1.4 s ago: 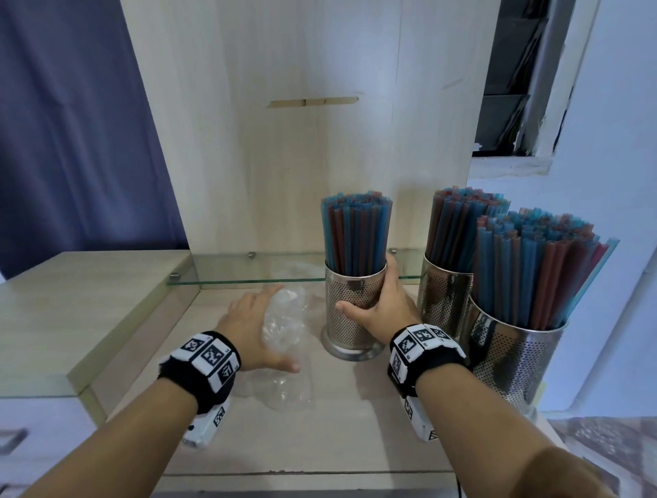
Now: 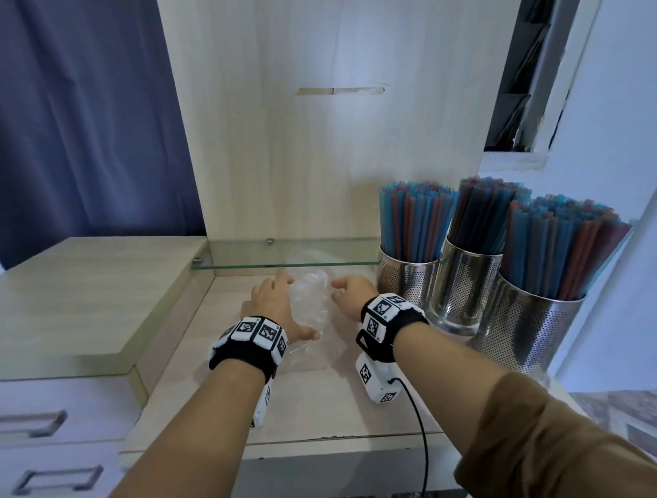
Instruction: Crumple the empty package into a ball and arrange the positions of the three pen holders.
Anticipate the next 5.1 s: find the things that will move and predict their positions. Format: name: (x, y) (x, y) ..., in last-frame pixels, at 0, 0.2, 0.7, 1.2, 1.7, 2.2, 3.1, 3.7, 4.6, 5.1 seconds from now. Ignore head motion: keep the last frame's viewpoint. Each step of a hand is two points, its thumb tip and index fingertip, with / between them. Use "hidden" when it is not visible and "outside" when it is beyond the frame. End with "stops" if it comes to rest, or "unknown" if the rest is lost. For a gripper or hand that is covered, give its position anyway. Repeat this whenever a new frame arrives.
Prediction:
clear plastic package: (311, 313) (313, 320) (326, 306) (396, 316) (385, 306) (364, 333) (291, 343) (289, 339) stops
metal pen holder with mostly blue straws: (410, 262) (410, 262) (410, 262) (410, 262) (410, 262) (410, 262) (355, 265) (340, 259) stops
metal pen holder with blue and red straws: (541, 296) (541, 296) (541, 296) (541, 296) (541, 296) (541, 296) (541, 296) (541, 296) (440, 291) (409, 259)
left hand: (321, 333)/(290, 277) (323, 338)/(299, 255) (345, 312)/(320, 262) (407, 389)/(417, 276) (410, 346)/(384, 239) (401, 343)/(382, 309) (310, 348)/(303, 324) (304, 345)/(296, 323) stops
right hand: (333, 291)/(332, 282) (333, 294)/(322, 287) (325, 368)/(332, 257) (385, 276)/(367, 287) (400, 284)/(380, 262) (368, 316)/(348, 324) (335, 286)/(367, 246) (366, 285)/(387, 242) (417, 305)/(455, 271) (392, 273)/(431, 249)

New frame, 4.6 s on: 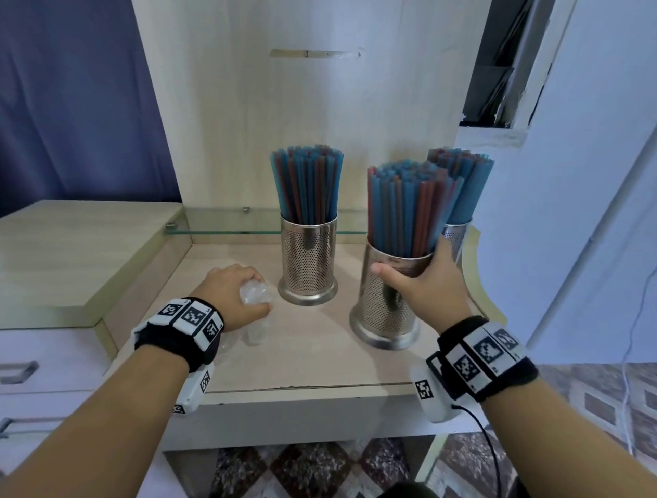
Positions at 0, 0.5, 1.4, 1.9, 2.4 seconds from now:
clear plastic package: (255, 300) (253, 299) (449, 348) outside outside
metal pen holder with blue and red straws: (398, 257) (376, 227) (377, 222) stops
left hand: (270, 306)/(262, 286) (272, 305)/(262, 287) (466, 317)/(469, 289) (533, 426)/(523, 383) (528, 398)/(510, 385)
right hand: (375, 269)/(415, 238) (358, 241)/(399, 220) (405, 420)/(431, 312) outside outside

